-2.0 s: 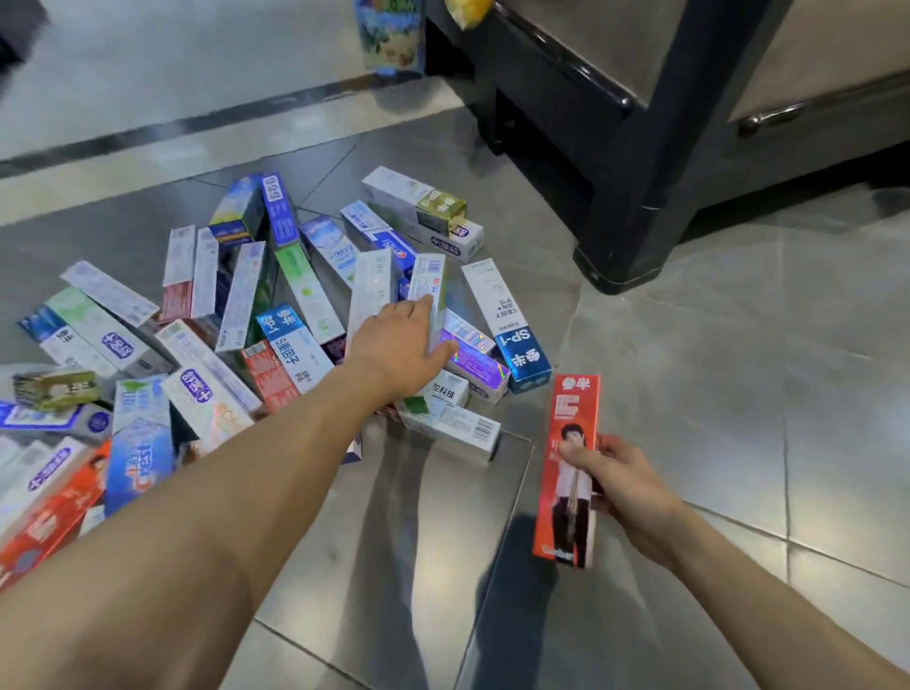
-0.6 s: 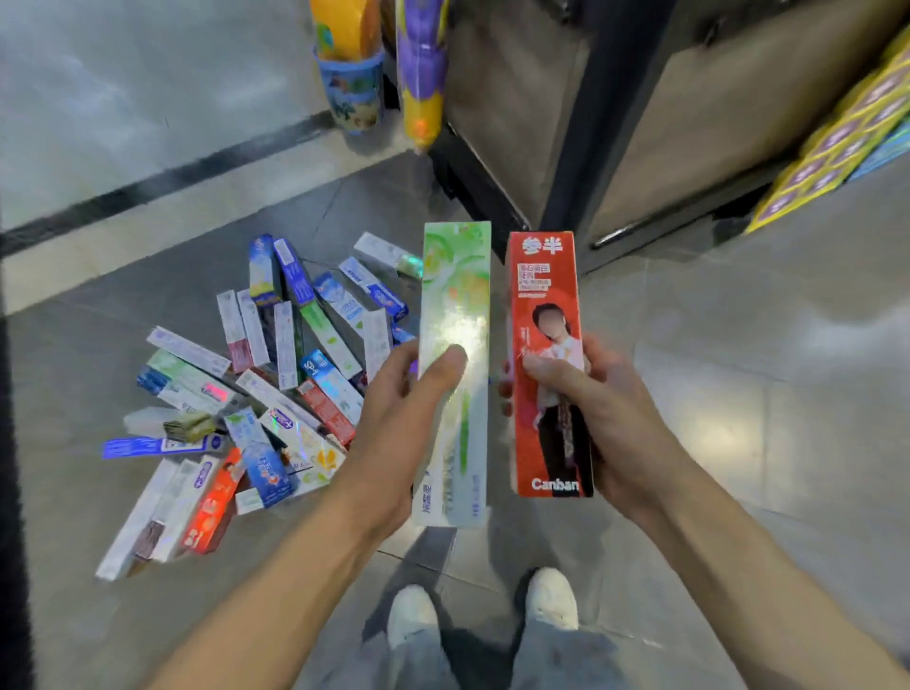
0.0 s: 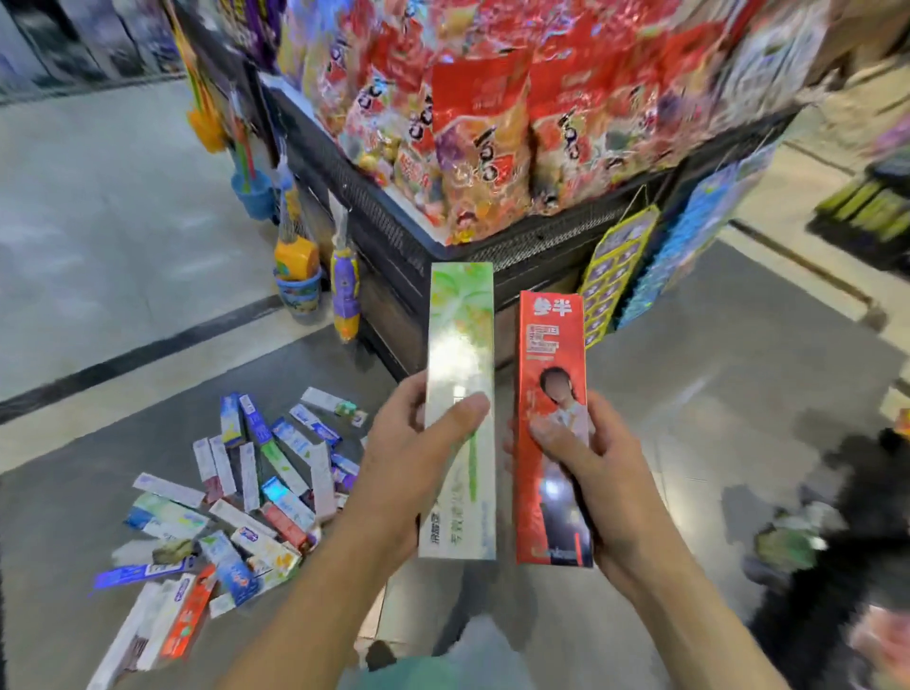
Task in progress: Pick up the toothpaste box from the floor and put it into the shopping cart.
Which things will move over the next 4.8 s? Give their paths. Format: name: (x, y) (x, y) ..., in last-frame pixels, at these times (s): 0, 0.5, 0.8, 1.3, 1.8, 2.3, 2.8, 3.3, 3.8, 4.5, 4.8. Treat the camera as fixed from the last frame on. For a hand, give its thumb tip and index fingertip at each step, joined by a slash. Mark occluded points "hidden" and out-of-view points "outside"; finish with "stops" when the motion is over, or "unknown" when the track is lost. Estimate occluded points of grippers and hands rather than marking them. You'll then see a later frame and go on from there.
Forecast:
red Canban toothpaste box with full-length figure: (553, 427) (798, 470) outside hidden hidden hidden hidden hidden hidden hidden hidden
green and white toothpaste box: (459, 410) (622, 401) (737, 473) outside outside outside outside outside outside outside outside
left hand: (492, 406)/(470, 385) (786, 392)/(754, 364) outside unknown
right hand: (528, 431)/(535, 390) (836, 462)/(822, 404) outside unknown

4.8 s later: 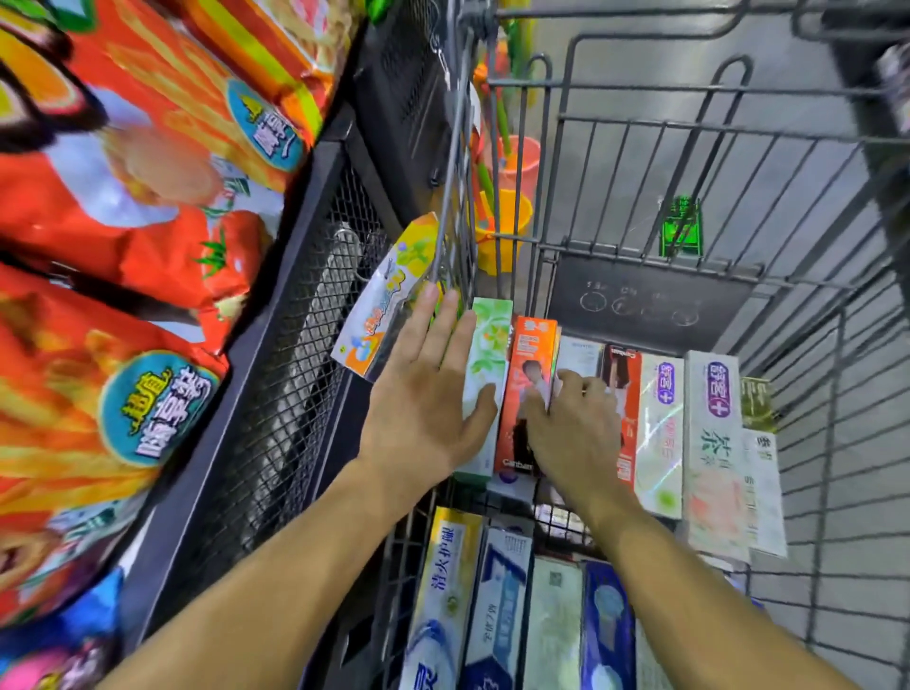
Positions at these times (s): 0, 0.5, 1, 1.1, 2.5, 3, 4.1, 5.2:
red Canban toothpaste box with full-length figure: (526, 396) (521, 386) (515, 377) stops
green and white toothpaste box: (483, 384) (474, 346) stops
left hand: (491, 381)/(459, 312) (587, 486)/(559, 373) unknown
right hand: (534, 385)/(556, 381) outside unknown

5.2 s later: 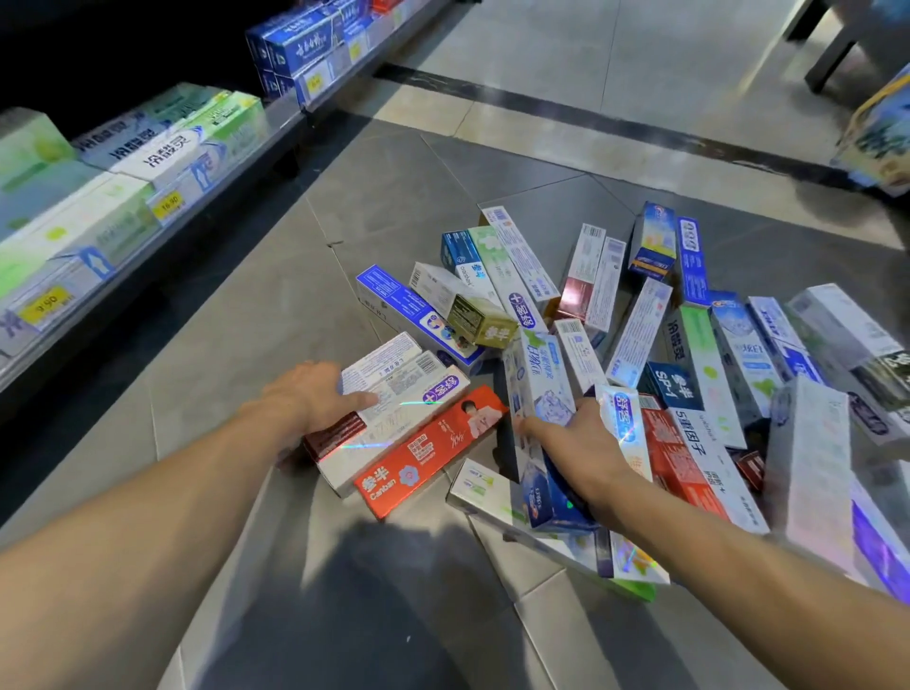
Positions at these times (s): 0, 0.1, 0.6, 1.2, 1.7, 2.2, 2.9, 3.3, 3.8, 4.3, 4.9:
white toothpaste box with round blue logo and orange stripes: (363, 378) (359, 379) (331, 393) (457, 326) outside hidden hidden hidden hidden hidden hidden
blue Crest toothpaste box: (546, 431) (543, 434) (551, 403) (533, 322) outside hidden hidden hidden hidden hidden hidden
left hand: (376, 397)/(336, 402) (373, 396)/(334, 410) (340, 350)/(325, 387) (465, 304)/(452, 321) outside unknown
right hand: (517, 420)/(560, 411) (511, 421)/(551, 417) (494, 400)/(546, 388) (481, 322)/(511, 294) outside unknown

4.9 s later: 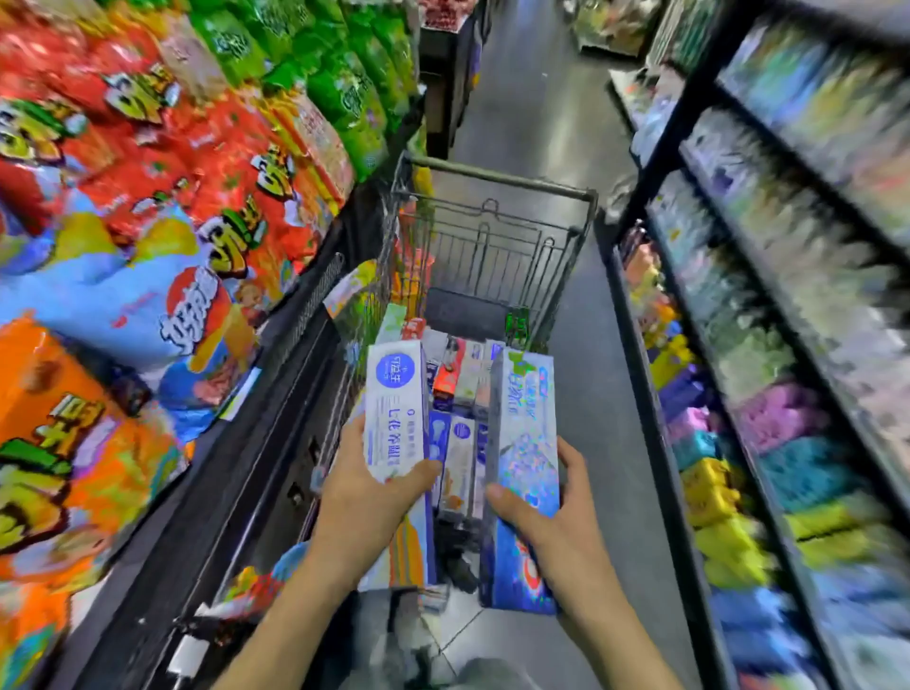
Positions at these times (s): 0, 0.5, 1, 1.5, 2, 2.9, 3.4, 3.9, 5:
white toothpaste box with round blue logo and orange stripes: (397, 464) (407, 345) (430, 324) (435, 338) (432, 338) (435, 329) hidden hidden hidden
blue Crest toothpaste box: (522, 479) (467, 357) (459, 338) (458, 338) (451, 343) (458, 331) hidden hidden hidden
left hand: (430, 473)/(401, 428) (424, 367)/(414, 353) (441, 341)/(426, 344) (447, 361)/(422, 345) (435, 349)/(425, 338) (600, 374)/(603, 349) outside unknown
right hand: (482, 500)/(532, 439) (465, 385)/(492, 364) (456, 359)/(473, 348) (461, 356)/(469, 348) (453, 352)/(455, 355) (657, 434)/(697, 434) outside unknown

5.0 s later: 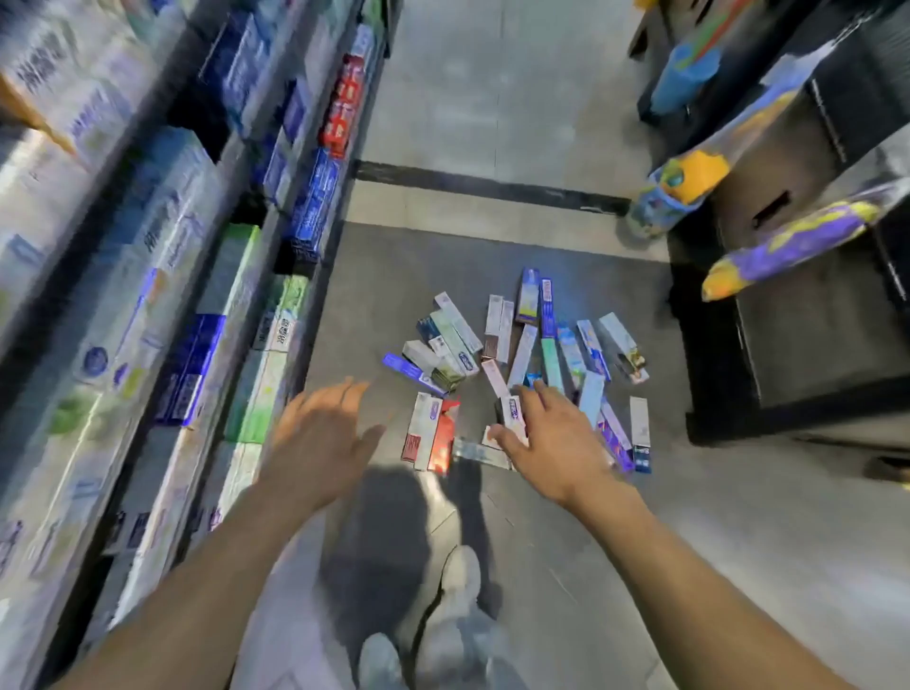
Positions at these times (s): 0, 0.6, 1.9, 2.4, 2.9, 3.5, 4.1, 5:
white and maroon SP-4 toothpaste box: (417, 425) (417, 425) (417, 425) (413, 425) (398, 422) (395, 420) (412, 401) outside
left hand: (382, 426)/(358, 398) (403, 418)/(396, 401) (411, 418)/(406, 399) (419, 420)/(411, 407) (401, 418)/(398, 394) (403, 426)/(392, 406) (411, 405)/(418, 396) unknown
right hand: (496, 424)/(520, 388) (442, 420)/(457, 403) (432, 420)/(445, 420) (432, 416)/(442, 416) (438, 419)/(443, 420) (431, 429)/(435, 426) (432, 408)/(434, 397) unknown

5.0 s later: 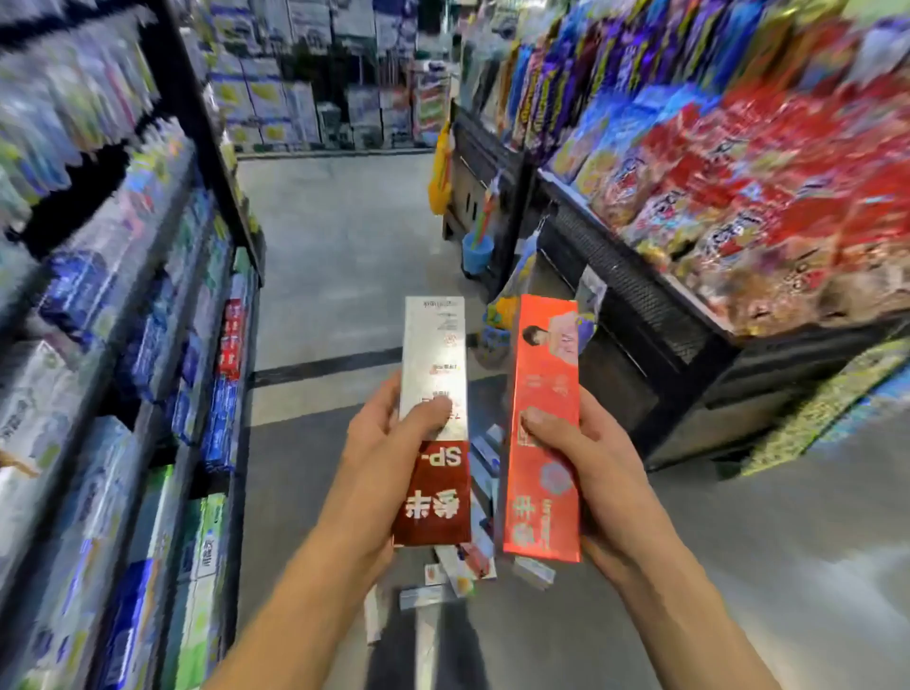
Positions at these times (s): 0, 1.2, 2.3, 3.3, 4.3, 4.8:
white and maroon SP-4 toothpaste box: (434, 420) outside hidden hidden hidden hidden
orange-red Canban toothpaste box with blue flower badge: (543, 427) outside hidden hidden hidden hidden
left hand: (449, 407)/(448, 378) outside unknown
right hand: (524, 423)/(519, 388) outside unknown

